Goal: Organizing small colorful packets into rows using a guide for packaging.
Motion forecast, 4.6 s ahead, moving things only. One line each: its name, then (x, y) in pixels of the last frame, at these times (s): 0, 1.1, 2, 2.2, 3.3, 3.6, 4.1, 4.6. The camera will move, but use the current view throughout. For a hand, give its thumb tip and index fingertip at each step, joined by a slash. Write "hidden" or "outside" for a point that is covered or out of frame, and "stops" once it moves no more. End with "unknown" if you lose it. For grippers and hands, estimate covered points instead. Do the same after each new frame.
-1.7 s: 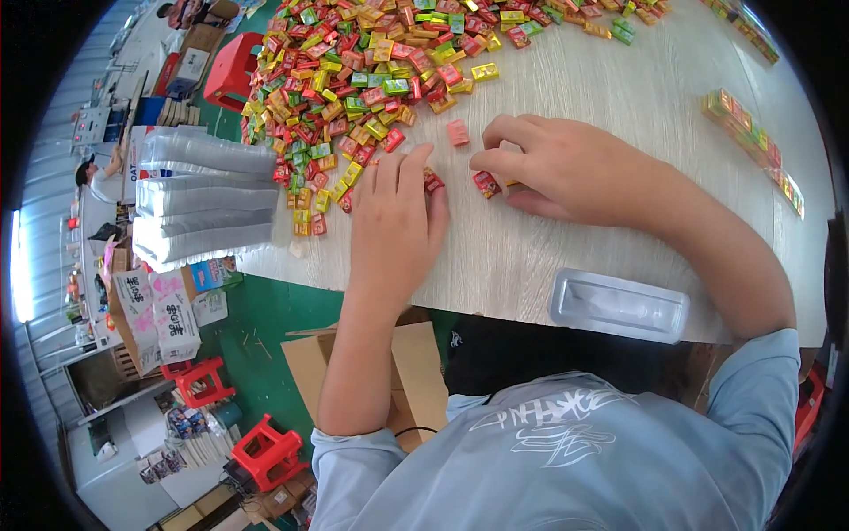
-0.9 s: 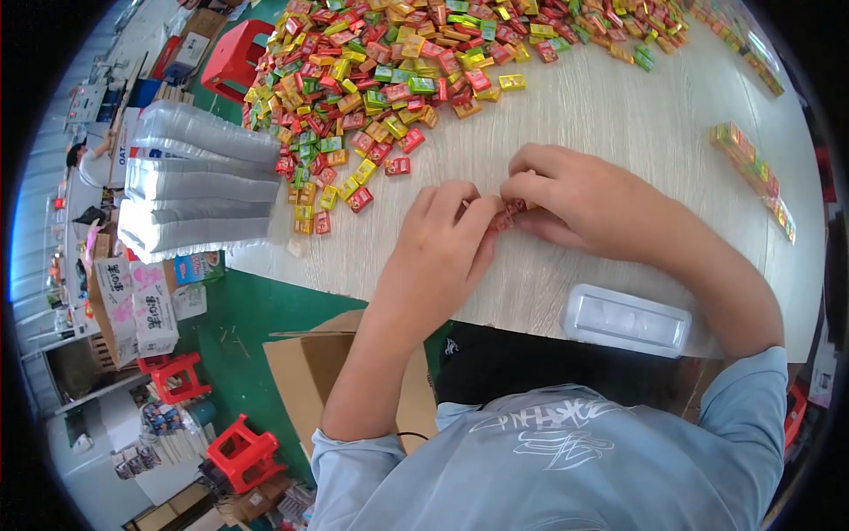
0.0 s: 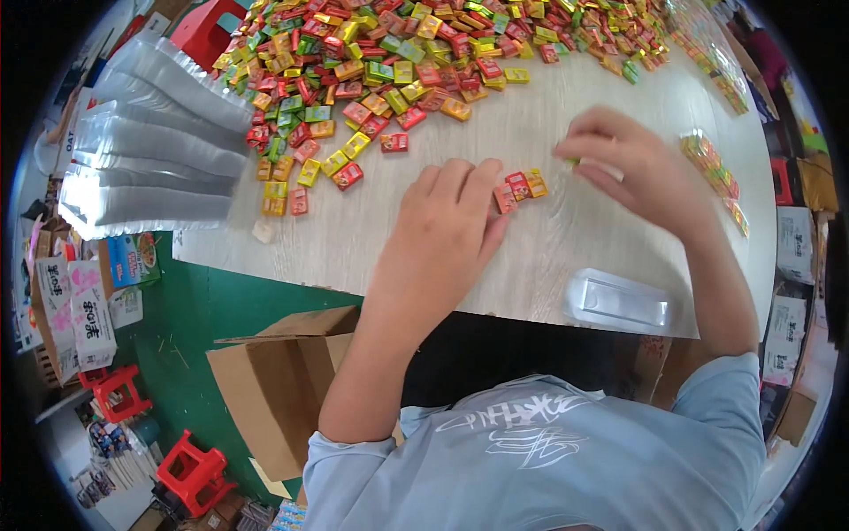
small pink packet: (504, 199) (502, 196) (485, 199) (488, 204) stops
small green packet: (572, 159) (553, 188) stops
small orange packet: hidden hidden hidden hidden (490, 78) (540, 93) (565, 114) (630, 137)
left hand: (496, 220)/(497, 166) (488, 220)/(491, 162) (489, 219)/(491, 166) (494, 219)/(493, 174) (491, 217)/(489, 180) stops
right hand: (580, 166)/(558, 147) (460, 76)/(463, 63) (562, 198)/(559, 185) (565, 197)/(562, 182) (521, 97)/(493, 75) (555, 109)/(547, 91) (570, 124)/(568, 106) (628, 146)/(629, 124)

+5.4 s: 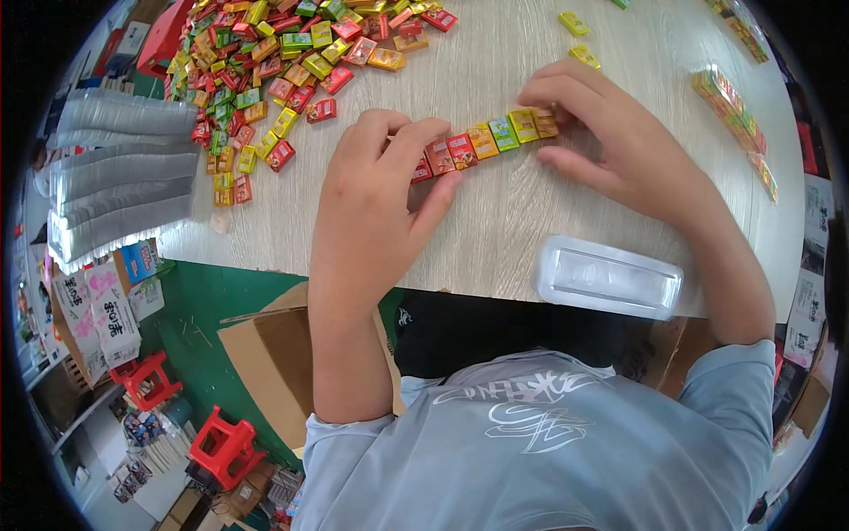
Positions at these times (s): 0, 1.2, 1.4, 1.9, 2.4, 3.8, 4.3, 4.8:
clear plastic tray: (608, 276) (608, 276) (608, 276) (603, 262) (604, 267) (749, 156) (770, 167) (770, 167)
small red packet: (421, 167) (549, 240) (555, 259) (551, 252) (547, 245) hidden hidden hidden
small pink packet: (439, 158) (574, 237) (575, 257) (566, 245) (566, 248) hidden hidden hidden
small red packet: (462, 151) (625, 260) (618, 280) (604, 267) (606, 271) hidden hidden hidden
small orange packet: (483, 141) (641, 255) (632, 277) (617, 268) (620, 270) hidden hidden hidden
small green packet: (503, 134) (664, 261) (653, 284) (637, 276) (640, 280) hidden hidden hidden
small yellow packet: (524, 126) (672, 259) (661, 282) (645, 277) (647, 281) hidden hidden hidden
small orange packet: (545, 123) (676, 255) (662, 279) (655, 278) (649, 276) hidden hidden hidden
small yellow packet: (585, 57) (585, 57) (585, 57) (585, 57) (585, 57) (585, 57) (522, 45) hidden
left hand: (444, 177)/(438, 130) (573, 254)/(587, 210) (572, 276)/(591, 234) (556, 284)/(566, 231) (547, 266)/(561, 212) (561, 102)/(568, 55) (506, 59)/(512, 37) (524, 94)/(521, 70)
right hand: (544, 144)/(532, 107) (643, 262)/(657, 228) (636, 285)/(650, 254) (624, 302)/(644, 271) (622, 291)/(644, 270) (768, 196)/(772, 191) (637, 43)/(633, 24) (574, 87)/(567, 67)

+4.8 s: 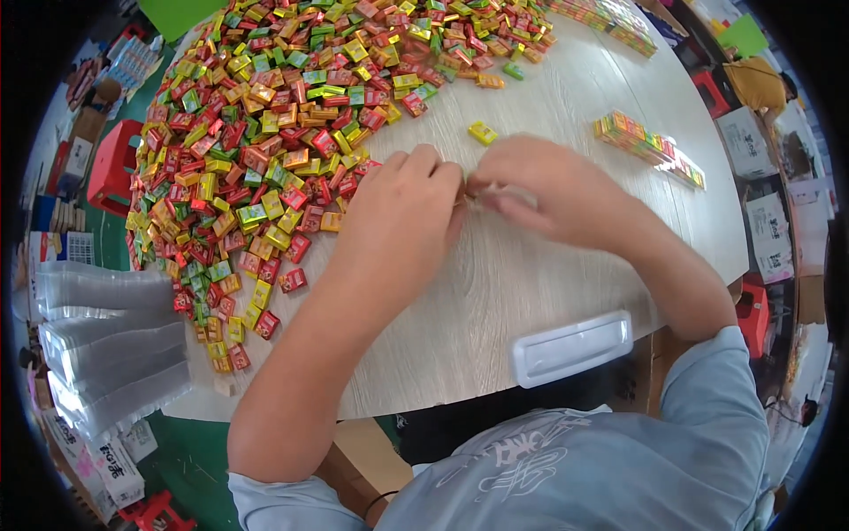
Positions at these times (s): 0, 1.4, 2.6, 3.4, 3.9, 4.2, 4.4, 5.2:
small green packet: hidden (447, 165) (444, 188) (447, 190) (450, 195) (438, 193) stops
small yellow packet: (483, 133) (467, 144) (460, 182) (460, 182) (466, 185) (473, 191) stops
small orange packet: (491, 81) (482, 141) (476, 177) (476, 177) (480, 180) (490, 188) stops
small red packet: hidden (417, 104) (417, 113) (495, 175) (496, 175) (517, 168) (506, 178) (521, 171)
left hand: (456, 215)/(449, 194) (446, 181)/(439, 144) (449, 200)/(427, 172) (450, 210)/(439, 170) (453, 210)/(447, 172) (437, 210)/(430, 177) (441, 213)/(432, 181) (441, 214)/(427, 184)
right hand: (496, 196)/(487, 178) (489, 160)/(464, 135) (426, 121)/(424, 108) (516, 186)/(501, 164) (496, 194)/(481, 167) (514, 186)/(501, 168) (508, 191)/(490, 165) (524, 193)/(498, 159)

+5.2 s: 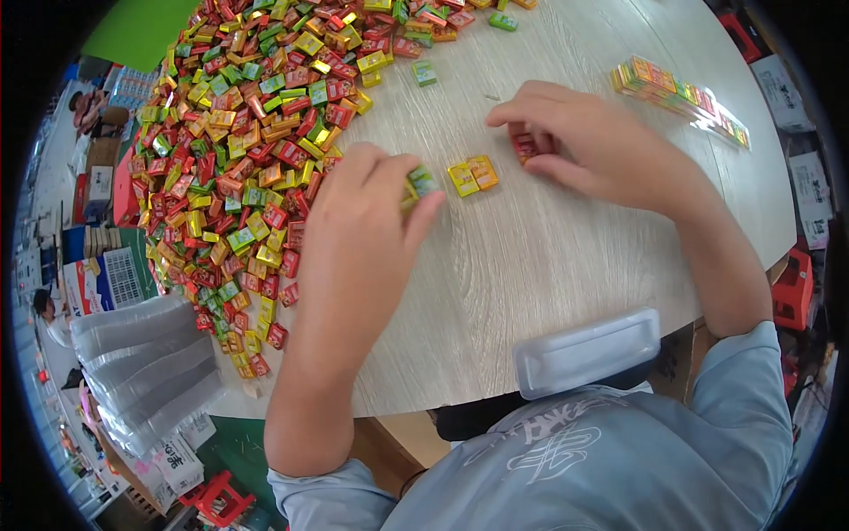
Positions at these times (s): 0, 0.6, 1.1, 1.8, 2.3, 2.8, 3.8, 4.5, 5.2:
stack of clear plastic trays: (586, 353) (586, 353) (586, 353) (586, 353) (586, 353) (586, 353) (428, 324) (451, 327) (452, 332)
clear plastic tray: (586, 352) (586, 352) (586, 352) (586, 352) (586, 352) (586, 352) (427, 321) (447, 331) (450, 336)
small yellow packet: (407, 196) (432, 202) (431, 199) (434, 194) (458, 230) (542, 340) (366, 323) (392, 347) hidden
small green packet: (423, 182) (445, 188) (445, 187) (449, 183) (476, 224) (445, 256) (387, 316) (402, 337) hidden
small yellow packet: (463, 179) (463, 179) (463, 179) (467, 177) (503, 215) (566, 337) (405, 309) (414, 323) (424, 337)
small orange packet: (483, 173) (483, 173) (483, 173) (487, 170) (523, 209) (586, 331) (424, 303) (444, 316) (443, 323)
small red packet: (523, 142) (505, 168) (505, 168) (507, 160) (539, 197) (602, 323) (445, 298) (466, 306) (465, 312)
small pink packet: hidden hidden hidden (531, 150) (553, 194) (527, 225) (469, 293) (487, 295) (486, 301)
small green packet: (423, 72) (423, 72) (423, 72) (423, 72) (423, 72) (423, 72) hidden (500, 317) (506, 325)
left hand: (435, 203)/(414, 172) (446, 215)/(432, 173) (447, 210)/(431, 169) (458, 200)/(448, 152) (495, 231)/(490, 185) (548, 337)/(555, 302) (391, 349)/(340, 321) (448, 346)/(425, 313) (453, 347)/(416, 303)
right hand: (533, 165)/(494, 130) (523, 151)/(491, 123) (500, 53)/(491, 34) (529, 166)/(515, 147) (540, 224)/(528, 190) (599, 337)/(596, 312) (431, 91)/(418, 73) (516, 311)/(490, 283) (515, 318)/(508, 302)

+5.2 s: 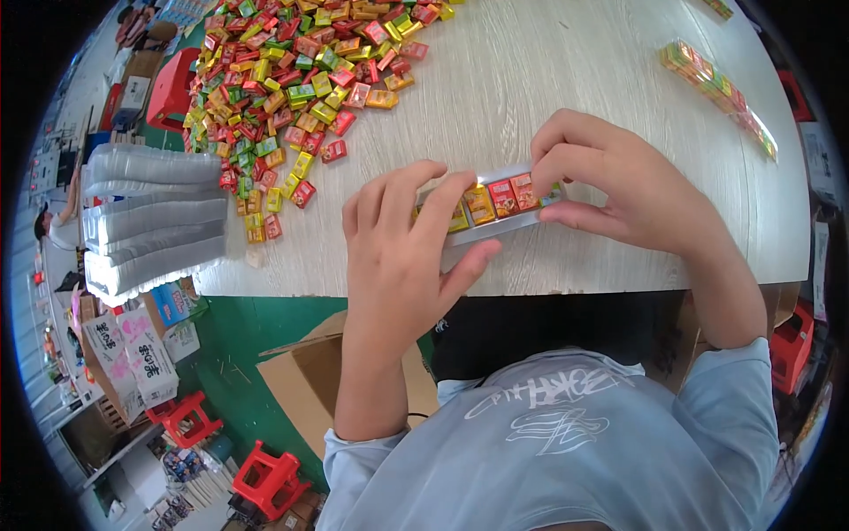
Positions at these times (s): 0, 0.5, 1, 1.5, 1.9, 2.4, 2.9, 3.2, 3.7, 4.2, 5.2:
stack of clear plastic trays: (488, 210) (485, 204) (466, 204) (481, 211) (477, 212) (468, 204) (462, 205) (530, 188) (546, 186) (585, 204) (622, 233)
clear plastic tray: (488, 204) (486, 200) (467, 198) (479, 204) (494, 207) (748, 193) (753, 127) (760, 133) stops
small yellow packet: hidden hidden (407, 222) (422, 221) (449, 212) (711, 166) hidden hidden hidden hidden hidden
small green packet: hidden hidden (424, 214) (441, 213) (470, 207) (719, 173) hidden hidden hidden hidden hidden
small yellow packet: (456, 215) (448, 209) (446, 206) (462, 205) (491, 202) (728, 182) hidden hidden hidden hidden hidden
small orange packet: (479, 204) (480, 205) (466, 197) (482, 197) (514, 199) (736, 189) hidden hidden hidden hidden hidden
small red packet: (503, 198) (500, 196) (487, 189) (505, 188) (535, 196) (744, 198) hidden hidden hidden hidden hidden
small pink packet: (525, 191) (521, 189) (508, 181) (529, 188) (658, 191) (751, 205) hidden hidden hidden hidden hidden
small green packet: (549, 194) (536, 177) (530, 174) (548, 187) hidden hidden hidden hidden hidden hidden hidden
small red packet: hidden hidden hidden hidden hidden hidden hidden hidden hidden (477, 106) (512, 159)
left hand: (481, 237)/(458, 177) (487, 236)/(470, 197) (459, 235)/(417, 174) (468, 240)/(428, 183) (462, 246)/(435, 182) (433, 239)/(396, 180) (423, 241)/(385, 188) (492, 223)/(465, 161) (449, 215)/(413, 164) (513, 253)/(522, 183) (507, 217)/(519, 169)
right hand: (550, 215)/(548, 190) (547, 209)/(548, 186) (548, 202)/(548, 182) (528, 220)/(529, 186) (561, 230)/(563, 195) (744, 216)/(756, 210) (764, 147)/(767, 138) (767, 137)/(766, 130) (359, 44)/(324, 11) (525, 88)/(489, 52) (606, 115)/(603, 100)

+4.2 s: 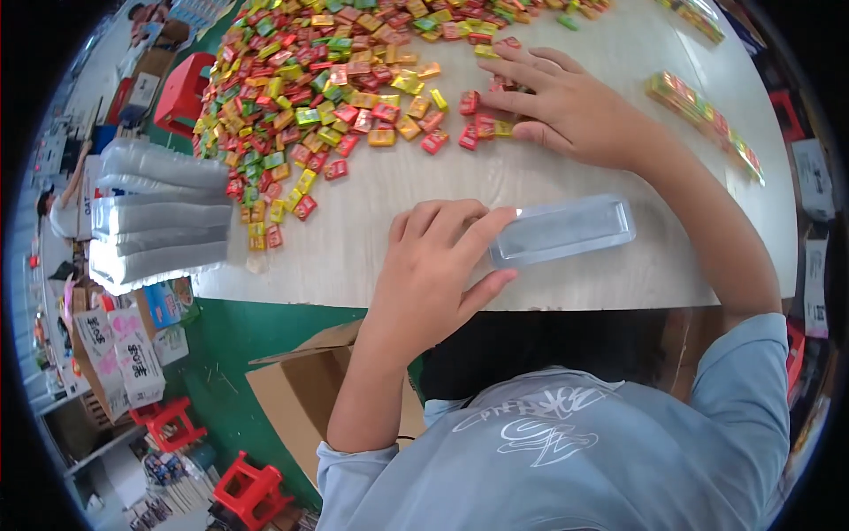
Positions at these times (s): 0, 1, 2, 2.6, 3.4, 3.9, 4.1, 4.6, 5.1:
stack of clear plastic trays: (562, 230) (596, 256) stops
small red packet: (468, 137) (497, 187) (510, 209) (510, 209) (510, 209) (514, 210) (511, 202) (519, 189) (518, 193)
small red packet: hidden (474, 204) (472, 214) (472, 212) (479, 220) (486, 213) (489, 210) (496, 203) (508, 199)
small yellow packet: hidden (572, 159) (572, 159) (572, 159) (572, 159) (559, 183) (555, 194) (536, 206) (531, 211)
small green packet: hidden (572, 137) (583, 142) (582, 135) (590, 157) (575, 176) (571, 189) (563, 188) (560, 221)
small red packet: hidden (585, 136) (605, 140) (605, 137) (608, 158) (591, 178) (588, 190) (581, 192) hidden
left hand: (495, 275)/(505, 210) (490, 242)/(503, 197) (482, 228)/(477, 187) (484, 226)/(476, 184) (485, 235)/(495, 192) (492, 230)/(507, 193) (511, 218)/(508, 194) (514, 218)/(497, 184) (501, 209)/(509, 177)
right hand: (513, 121)/(482, 87) (588, 147)/(585, 133) (605, 148)/(606, 133) (595, 147)/(590, 129) (601, 174)/(579, 127) (575, 192)/(569, 167) (572, 206)/(563, 177) (564, 208)/(560, 180) (566, 230)/(549, 210)

